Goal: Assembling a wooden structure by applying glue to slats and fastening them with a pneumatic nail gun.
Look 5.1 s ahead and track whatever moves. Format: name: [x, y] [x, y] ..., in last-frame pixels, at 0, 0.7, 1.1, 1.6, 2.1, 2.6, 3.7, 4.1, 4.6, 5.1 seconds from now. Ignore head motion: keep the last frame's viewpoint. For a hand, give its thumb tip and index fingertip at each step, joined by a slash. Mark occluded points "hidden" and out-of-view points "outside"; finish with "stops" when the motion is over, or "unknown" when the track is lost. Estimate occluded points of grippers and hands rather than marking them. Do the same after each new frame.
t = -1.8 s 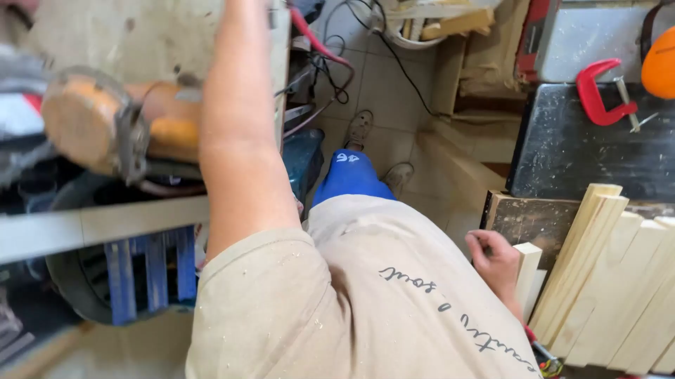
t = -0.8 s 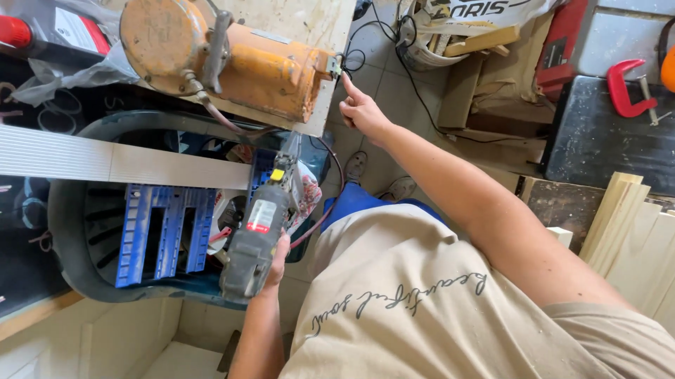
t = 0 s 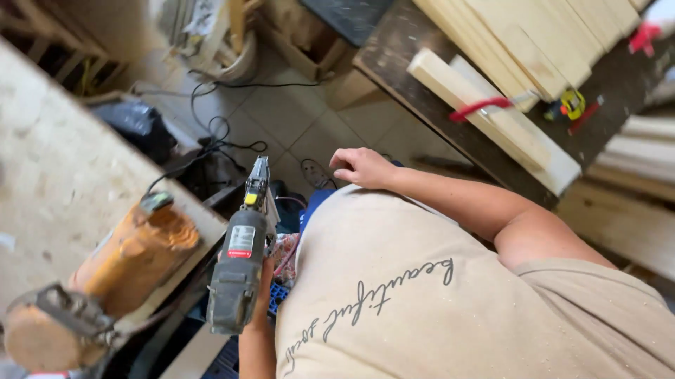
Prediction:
gray pneumatic nail gun: [243, 258] [367, 160] [360, 149] [333, 123] [403, 42] [467, 7] [499, 5] [497, 3] [522, 29] [517, 22]
clamped pair of pine slats: [480, 111] [486, 115] [478, 117] [482, 119] [486, 119] [491, 121] stops
left hand: [274, 266]/[249, 258] [381, 187]/[380, 186] [369, 175]/[365, 174] [344, 149]/[334, 136] [394, 74]/[403, 46] [446, 32]/[440, 29] [478, 21]/[475, 26] [475, 22]/[471, 23] [499, 45]/[492, 46] [494, 40]/[491, 37]
right hand: [336, 175]/[333, 168] [491, 156]/[514, 130] [490, 156]/[508, 138] [476, 147]/[499, 127] [476, 142]/[497, 124] [492, 153]/[514, 137] [486, 145]/[505, 121] stops

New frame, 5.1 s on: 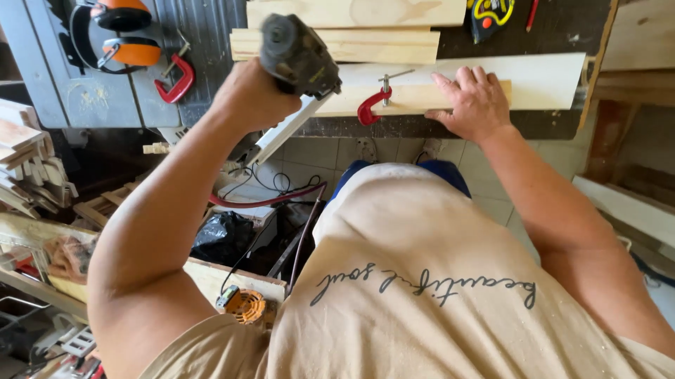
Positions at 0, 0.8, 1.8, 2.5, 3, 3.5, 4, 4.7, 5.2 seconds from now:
gray pneumatic nail gun: [295, 68] [406, 83] [514, 70] [490, 112] [415, 186] [318, 238] [309, 233] [398, 216] [392, 215]
clamped pair of pine slats: [401, 100] [406, 98] [416, 111] [410, 113] [406, 111] [402, 106] [409, 107] [396, 113] [400, 105]
red C-clamp: [373, 103] hidden hidden [361, 135] [360, 117] [371, 89] [371, 91] [365, 93] [366, 82]
left hand: [284, 105]/[287, 97] [408, 116]/[401, 117] [498, 107]/[491, 100] [481, 148]/[471, 143] [425, 207]/[428, 219] [339, 251]/[348, 269] [330, 236]/[331, 263] [392, 203]/[392, 224] [388, 205]/[388, 222]
right hand: [427, 113]/[438, 73] [477, 118]/[489, 78] [507, 130]/[515, 76] [501, 134]/[496, 89] [481, 127]/[479, 94] [492, 122]/[493, 100] [506, 100]/[514, 89] [495, 126]/[514, 102] [494, 119]/[511, 101]

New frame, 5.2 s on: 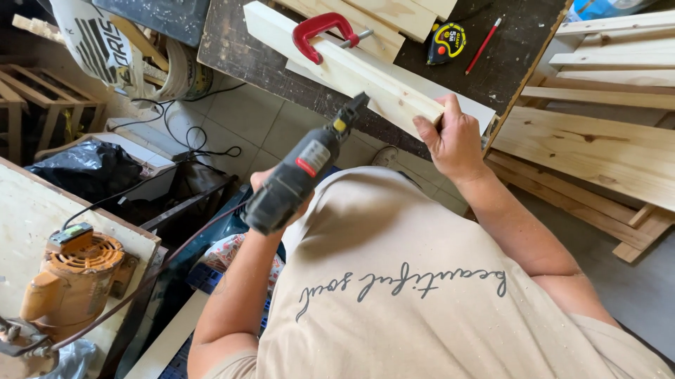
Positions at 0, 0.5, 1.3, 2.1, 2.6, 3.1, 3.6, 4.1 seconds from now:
gray pneumatic nail gun: [303, 172] [330, 185] [279, 148] [260, 127] [219, 83] [212, 66] [173, 65] [149, 12]
clamped pair of pine slats: [345, 72] [345, 65] [350, 68] [354, 57] [351, 70] [350, 71] [351, 74] [351, 77]
red C-clamp: [322, 34] [324, 30] [325, 31] [330, 21] [333, 36] [339, 37] [340, 43] [349, 58]
left hand: [302, 161]/[296, 177] [318, 172]/[312, 184] [294, 156]/[287, 162] [281, 136]/[273, 141] [247, 111]/[244, 126] [242, 97]/[244, 111] [214, 96]/[213, 108] [159, 33]/[144, 20]
right hand: [416, 115]/[433, 109] [423, 109]/[437, 106] [425, 110]/[441, 108] [430, 113]/[447, 107] [409, 128]/[429, 103] [407, 143]/[416, 118] [413, 144]/[421, 117] [436, 117]/[425, 98]

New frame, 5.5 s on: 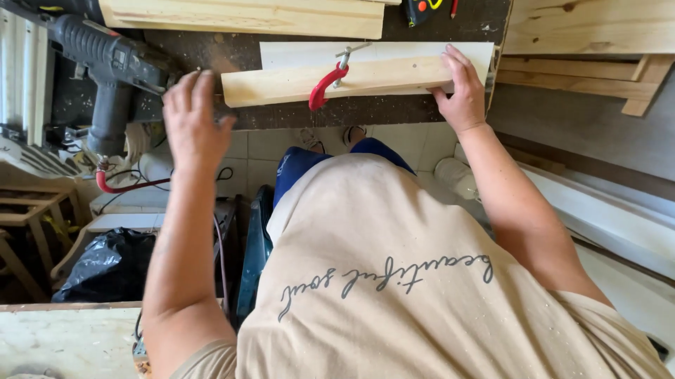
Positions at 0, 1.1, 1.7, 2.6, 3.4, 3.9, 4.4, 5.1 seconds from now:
clamped pair of pine slats: [340, 80] [397, 99] [382, 97] [375, 99] [379, 101] [380, 109] [382, 111] [379, 106]
red C-clamp: [328, 83] [347, 89] [342, 85] [345, 80] [345, 82] [359, 102] [361, 109] [352, 88]
left hand: [230, 118]/[206, 74] [288, 134]/[279, 114] [286, 129]/[279, 106] [389, 104]/[390, 84] [363, 120]/[329, 86] [360, 129]/[340, 111] [361, 131]/[343, 119] [362, 130]/[339, 106]
right hand: [431, 82]/[443, 55] [455, 83]/[461, 65] [409, 93]/[420, 75] [417, 99]/[429, 74] [382, 51]/[387, 30] [358, 56]/[389, 58] [364, 65]/[389, 79] [423, 103]/[414, 82]

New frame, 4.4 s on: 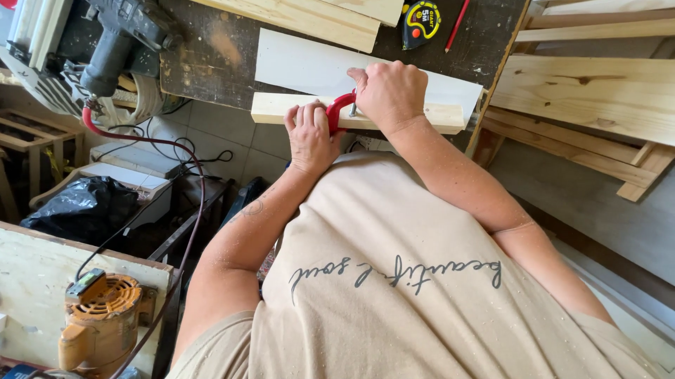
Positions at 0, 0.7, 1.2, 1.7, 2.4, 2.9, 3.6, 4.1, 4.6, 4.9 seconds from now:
clamped pair of pine slats: [356, 114] [357, 110] [353, 106] [356, 107] [11, 28] outside outside stops
red C-clamp: [341, 108] [342, 89] [339, 86] [341, 85] [14, 62] outside hidden hidden hidden hidden
left hand: [341, 132]/[325, 116] [343, 133]/[325, 103] [279, 114]/[280, 88] [299, 120]/[300, 90] [93, 98]/[57, 99] outside outside [169, 160]/[163, 162] [149, 244]/[102, 265] [144, 258]/[103, 268]
right hand: [352, 68]/[374, 87] [408, 123]/[402, 100] [413, 118]/[413, 97] [409, 116]/[414, 100] [400, 98]/[408, 86] [322, 137]/[323, 130] [260, 114]/[266, 112] [242, 82]/[238, 78] [243, 102]/[240, 95] [262, 105]/[258, 100]

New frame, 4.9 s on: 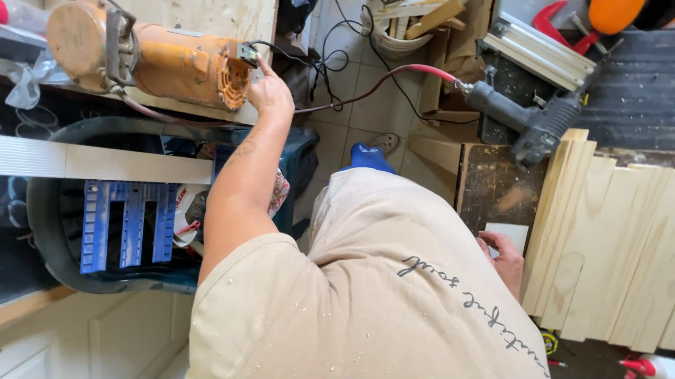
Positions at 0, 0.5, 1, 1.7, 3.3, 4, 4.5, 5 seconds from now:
gray pneumatic nail gun: [533, 111] [533, 111] [533, 111] [517, 100] hidden hidden hidden hidden
left hand: [272, 95]/[255, 54] [376, 161]/[371, 122] [454, 142]/[490, 125] [476, 127]/[470, 102] outside outside outside outside
right hand: [478, 241]/[479, 234] [465, 270]/[469, 266] [400, 305]/[404, 304] [435, 319]/[435, 314] [378, 234]/[383, 239] [314, 359]/[316, 358] outside outside

